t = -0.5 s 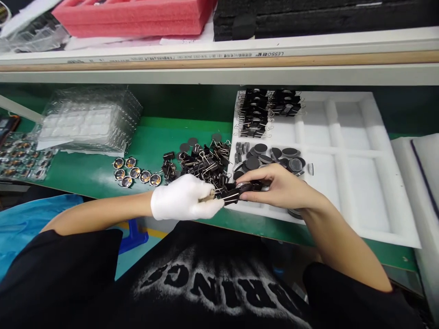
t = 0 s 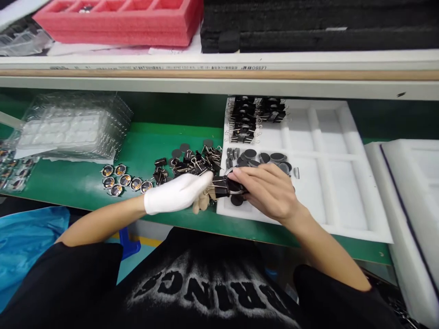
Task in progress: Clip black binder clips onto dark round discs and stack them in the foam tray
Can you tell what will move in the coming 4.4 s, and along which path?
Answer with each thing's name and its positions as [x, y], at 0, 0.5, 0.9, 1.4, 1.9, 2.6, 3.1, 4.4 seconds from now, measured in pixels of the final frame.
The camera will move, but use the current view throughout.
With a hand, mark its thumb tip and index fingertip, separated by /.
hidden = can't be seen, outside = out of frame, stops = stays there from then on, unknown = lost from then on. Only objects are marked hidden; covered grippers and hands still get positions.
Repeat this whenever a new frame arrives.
dark round disc: [235, 186] [245, 178] [291, 118] [273, 118] hidden hidden hidden hidden
black binder clip: [252, 186] [258, 180] [299, 118] [280, 119] hidden hidden hidden hidden
black binder clip: [220, 186] [231, 178] [280, 118] [263, 118] hidden hidden hidden hidden
round metal watch case: [147, 187] [147, 187] [147, 187] [147, 187] [147, 187] [136, 181] [202, 190] hidden
dark round disc: hidden hidden hidden hidden hidden [248, 177] [225, 188] [223, 179]
left hand: [215, 181]/[207, 207] [235, 185]/[217, 190] [202, 173]/[208, 158] [169, 172]/[180, 165] [116, 178]/[121, 169] [146, 185]/[140, 177] [210, 195]/[203, 180] [167, 149]/[168, 153]
right hand: [235, 189]/[226, 179] [240, 185]/[233, 178] [282, 123]/[280, 118] [270, 121]/[271, 117] unknown

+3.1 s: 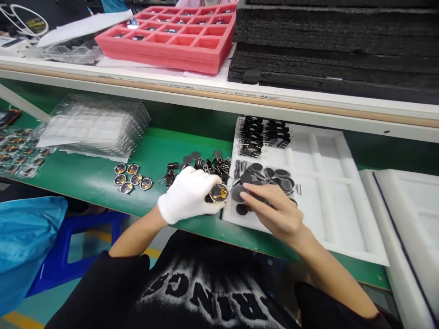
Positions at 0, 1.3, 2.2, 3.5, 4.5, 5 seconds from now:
dark round disc: [239, 193] [237, 185] [254, 176] [219, 190] [244, 203] [244, 201]
black binder clip: hidden [189, 160] [231, 185] [213, 177] [257, 202] [260, 203]
black binder clip: hidden hidden hidden hidden [231, 209] [225, 200]
left hand: [223, 199]/[217, 185] [187, 153]/[186, 157] [226, 193]/[211, 198] [203, 181]/[195, 196] [218, 214]/[197, 212] [223, 206]/[210, 212]
right hand: [255, 201]/[246, 194] [236, 187]/[233, 180] [250, 178]/[249, 175] [219, 194]/[215, 186] [243, 210]/[235, 205] [244, 206]/[236, 200]

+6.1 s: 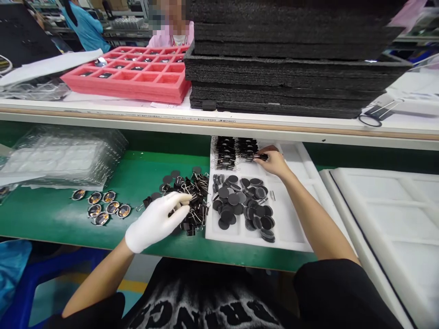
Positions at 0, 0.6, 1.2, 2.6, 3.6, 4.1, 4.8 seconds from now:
black binder clip: [263, 157] [255, 158] hidden hidden hidden hidden hidden
dark round disc: hidden hidden hidden [186, 213] [223, 206] [208, 210] [215, 204]
black binder clip: hidden hidden hidden hidden hidden [198, 203] [201, 214]
left hand: [187, 205]/[192, 198] [166, 202]/[173, 196] [124, 222]/[124, 203] [177, 200]/[174, 191] [189, 184]/[180, 188] [185, 195]/[188, 205] [192, 222]/[174, 226]
right hand: [255, 158]/[255, 155] [249, 161]/[250, 153] [242, 190]/[240, 188] [191, 216]/[192, 211] [224, 202]/[219, 200] [203, 214]/[205, 206] [214, 209]/[213, 203]

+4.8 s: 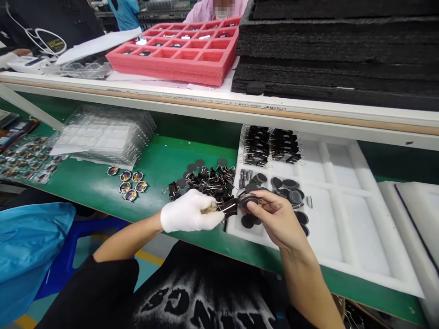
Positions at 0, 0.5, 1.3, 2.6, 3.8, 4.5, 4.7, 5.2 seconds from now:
dark round disc: [248, 200] [245, 206] [226, 196] [238, 191] [260, 207] [298, 162] [289, 162] [288, 162]
black binder clip: [230, 207] [232, 211] [239, 191] [248, 186] [271, 206] [308, 162] [298, 163] [298, 163]
black binder clip: hidden hidden [205, 179] [227, 194] [250, 210] [288, 161] [280, 161] [279, 162]
left hand: [219, 214]/[201, 215] [211, 207]/[202, 213] [202, 180]/[194, 195] [221, 201]/[210, 209] [239, 203]/[248, 202] [223, 196]/[232, 187] [217, 196]/[227, 187] [198, 193]/[205, 182]
right hand: [245, 205]/[244, 198] [242, 209]/[243, 200] [229, 197]/[227, 189] [236, 189]/[236, 187] [292, 199]/[261, 189] [302, 162]/[300, 157] [294, 163]/[292, 159] [297, 167]/[300, 159]

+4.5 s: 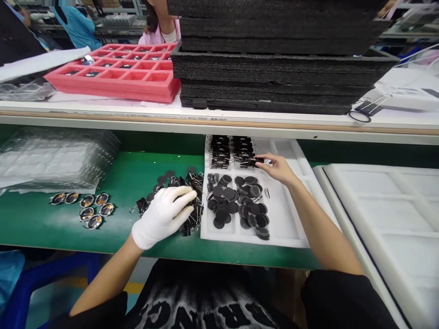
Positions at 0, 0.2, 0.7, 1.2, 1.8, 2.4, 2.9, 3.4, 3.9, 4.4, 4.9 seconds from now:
dark round disc: hidden hidden hidden hidden [224, 205] [192, 215] [206, 204] [196, 211] [188, 209] [183, 205] [195, 190]
black binder clip: hidden hidden hidden hidden hidden hidden hidden hidden [141, 200] [176, 212] [184, 202]
left hand: [188, 205]/[195, 195] [183, 206]/[191, 196] [165, 207]/[171, 195] [101, 214]/[101, 201] [119, 212]/[113, 202] [195, 222]/[191, 210] [204, 221]/[204, 192] [151, 202]/[148, 206] [141, 204]/[131, 218] [174, 212]/[164, 224] [179, 211]/[170, 222]

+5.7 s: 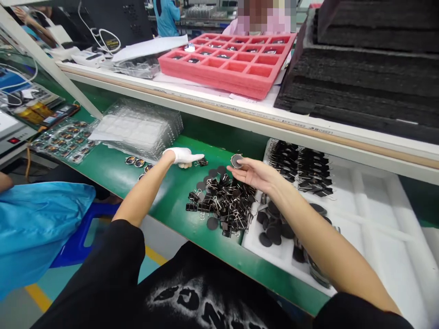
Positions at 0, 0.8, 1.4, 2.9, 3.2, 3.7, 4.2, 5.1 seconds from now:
dark round disc: [237, 161] [216, 157] [217, 159] [216, 154] [215, 157] [213, 161] [203, 159] [206, 155]
black binder clip: [202, 163] [205, 163] [206, 163] [214, 149] [216, 152] [219, 158] [210, 157] [215, 152]
black binder clip: hidden hidden hidden [194, 186] [198, 162] [198, 162] [198, 163] [200, 156]
left hand: [204, 154]/[191, 165] [198, 142]/[194, 146] [197, 142]/[195, 147] [196, 180]/[192, 184] [193, 155]/[193, 164] [190, 140]/[185, 144] [189, 142]/[185, 146] [195, 142]/[199, 149]
right hand: [233, 160]/[237, 159] [215, 166]/[215, 155] [217, 166]/[214, 158] [211, 154]/[214, 151] [205, 154]/[220, 143] [216, 165]/[210, 160] [205, 164]/[200, 158] [205, 157]/[203, 156]

